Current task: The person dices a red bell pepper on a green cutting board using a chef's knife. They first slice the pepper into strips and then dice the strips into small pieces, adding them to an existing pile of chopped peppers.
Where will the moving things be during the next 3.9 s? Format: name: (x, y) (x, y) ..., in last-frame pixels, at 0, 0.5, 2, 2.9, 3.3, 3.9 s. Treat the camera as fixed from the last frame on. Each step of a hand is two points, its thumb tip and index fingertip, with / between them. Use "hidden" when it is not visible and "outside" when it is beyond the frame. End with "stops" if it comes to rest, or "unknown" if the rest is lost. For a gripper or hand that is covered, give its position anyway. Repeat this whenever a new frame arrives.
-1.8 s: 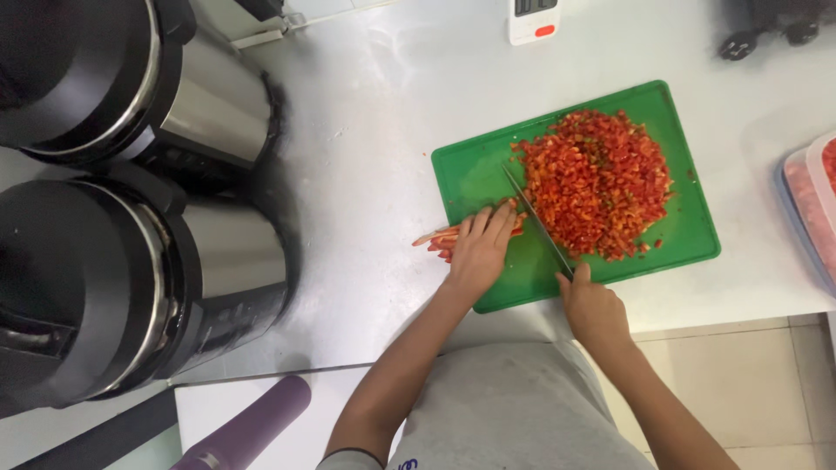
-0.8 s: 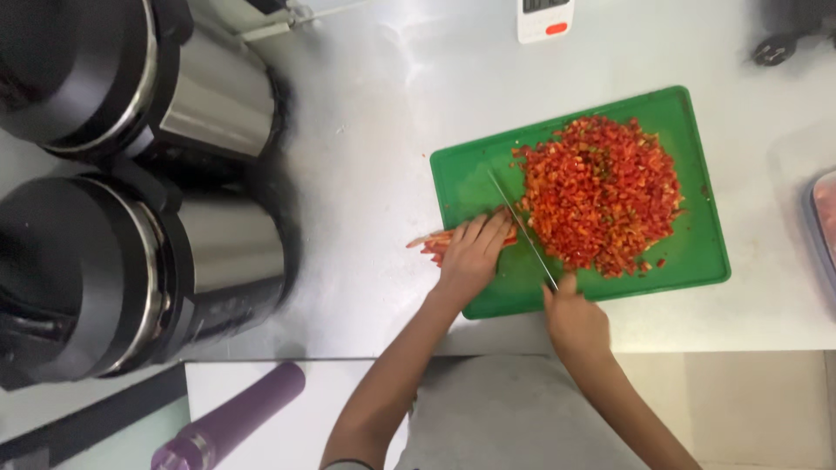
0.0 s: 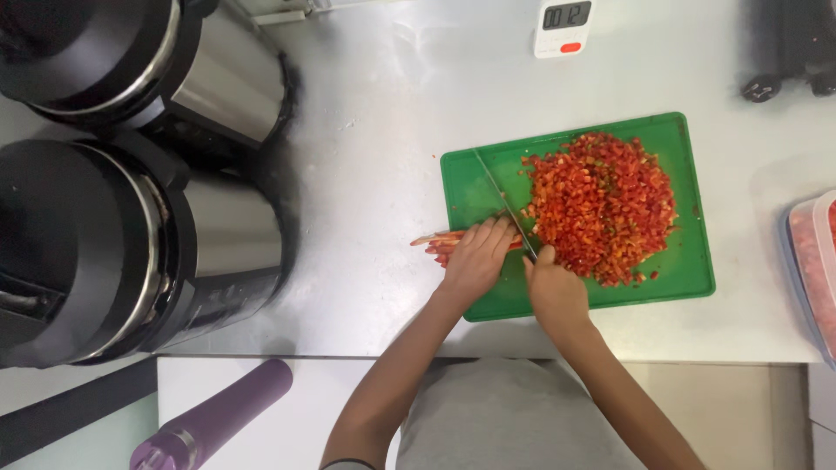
chef's knife: (509, 211) (518, 210) (534, 219) (534, 231) (519, 199) (524, 221)
left hand: (501, 250)/(512, 222) (500, 248)/(508, 223) (510, 244)/(515, 220) (520, 243)/(511, 218) stops
right hand: (528, 267)/(551, 273) (534, 260)/(559, 264) (544, 275)/(566, 281) (551, 285)/(572, 294) (533, 253)/(556, 264) (535, 273)/(559, 283)

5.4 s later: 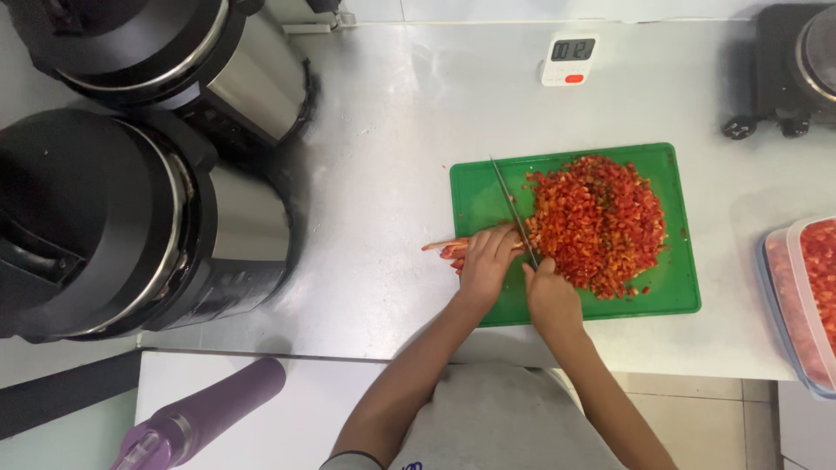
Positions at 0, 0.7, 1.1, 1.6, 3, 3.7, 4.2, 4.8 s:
chef's knife: (517, 219) (525, 241) (533, 209) (531, 235) (534, 239) (524, 236) (528, 242) (544, 229)
bunch of red bell pepper strips: (475, 248) (474, 246) (478, 244) (488, 245) (484, 243) (482, 247) (482, 240) (495, 238)
right hand: (526, 267)/(547, 275) (533, 280)/(560, 279) (539, 255)/(559, 265) (541, 288)/(563, 298) (542, 294)/(565, 305) (529, 276)/(550, 286) (540, 296)/(561, 309) (550, 286)/(572, 298)

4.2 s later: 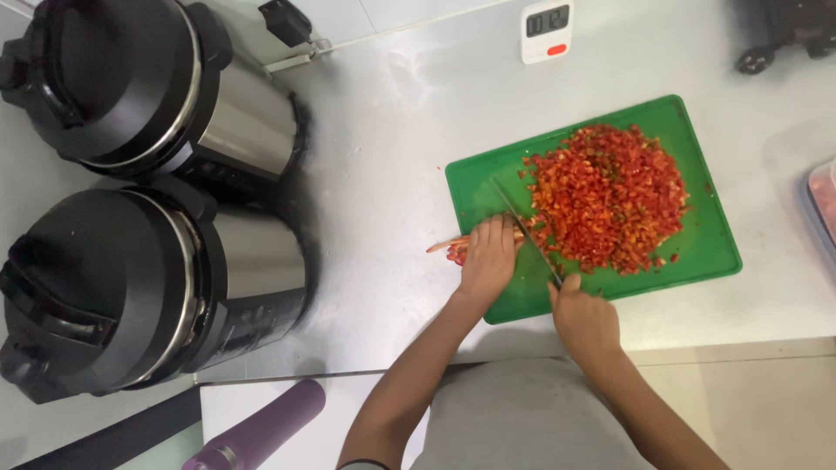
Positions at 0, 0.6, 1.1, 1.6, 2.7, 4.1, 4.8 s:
chef's knife: (529, 236) (540, 222) (520, 213) (515, 206) (519, 208) (517, 206) (533, 217)
right hand: (549, 291)/(573, 302) (554, 281)/(580, 290) (537, 261)/(561, 267) (530, 262)/(553, 268) (540, 264)/(564, 271) (531, 261)/(555, 266) (545, 270)/(570, 279)

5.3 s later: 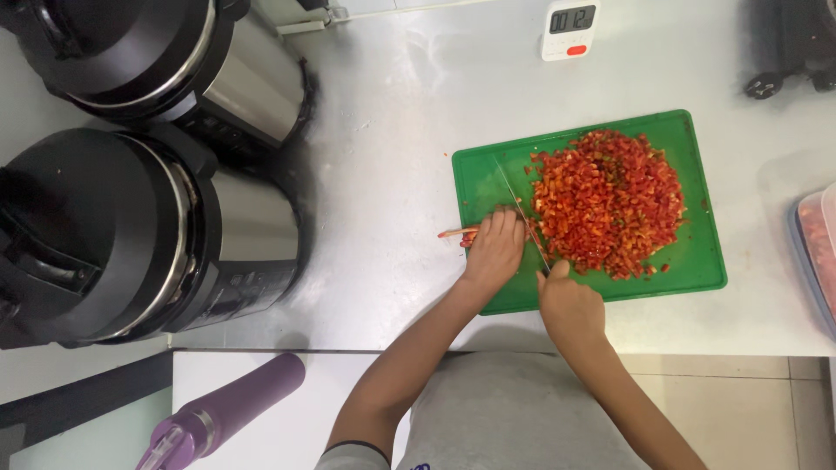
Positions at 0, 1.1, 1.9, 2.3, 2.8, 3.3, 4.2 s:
chef's knife: (526, 223) (536, 208) (528, 211) (524, 191) (526, 216) (513, 200) (511, 205)
right hand: (535, 274)/(559, 283) (542, 260)/(565, 268) (540, 262)/(564, 266) (531, 241)/(555, 246) (538, 267)/(562, 273) (523, 251)/(546, 256) (523, 257)/(545, 263)

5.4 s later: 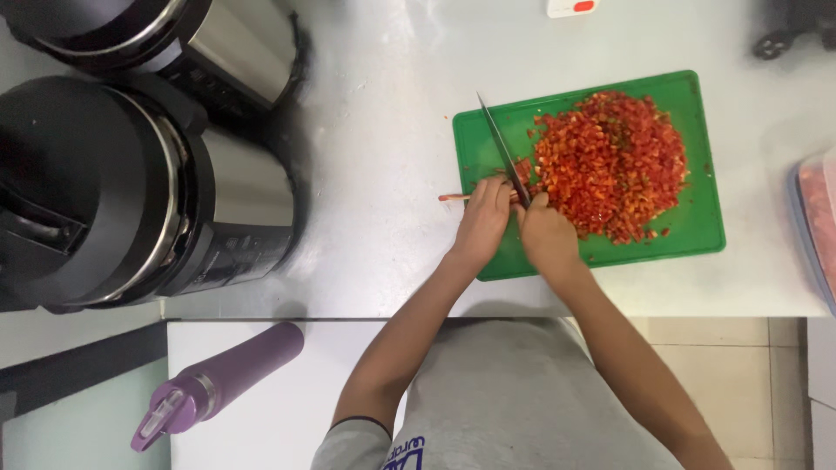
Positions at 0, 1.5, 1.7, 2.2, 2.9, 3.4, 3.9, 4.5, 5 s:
chef's knife: (508, 159) (515, 158) (522, 185) (512, 175) (531, 181) (514, 180) (520, 167) (517, 185) (509, 162)
right hand: (516, 213)/(540, 217) (524, 211)/(551, 216) (535, 236)/(560, 241) (523, 226)/(547, 231) (536, 235)/(560, 238) (526, 233)/(549, 237) (530, 218)/(554, 221) (524, 245)/(547, 252) (518, 214)/(541, 216)

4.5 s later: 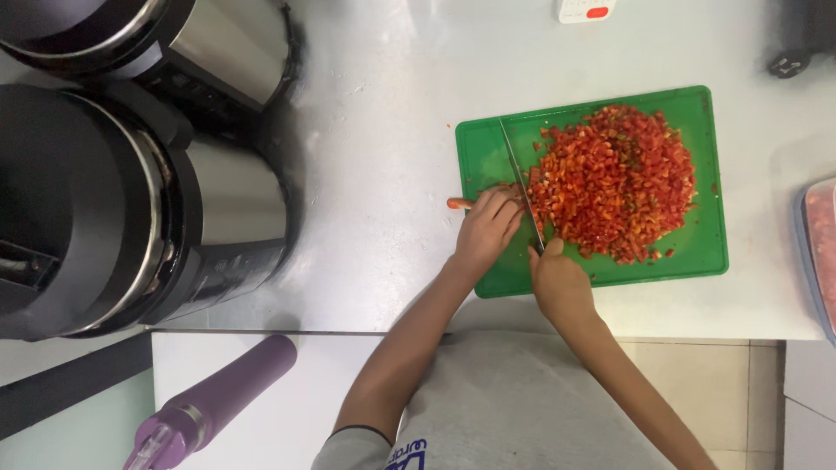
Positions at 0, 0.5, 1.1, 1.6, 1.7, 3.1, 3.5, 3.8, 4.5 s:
chef's knife: (524, 189) (516, 165) (517, 189) (525, 212) (527, 199) (511, 167) (521, 200) (510, 187) (512, 197)
right hand: (530, 251)/(552, 259) (524, 219)/(547, 222) (528, 247)/(552, 251) (537, 259)/(560, 265) (538, 256)/(560, 263) (522, 223)/(543, 230) (537, 258)/(559, 264) (526, 241)/(545, 249) (530, 252)/(550, 257)

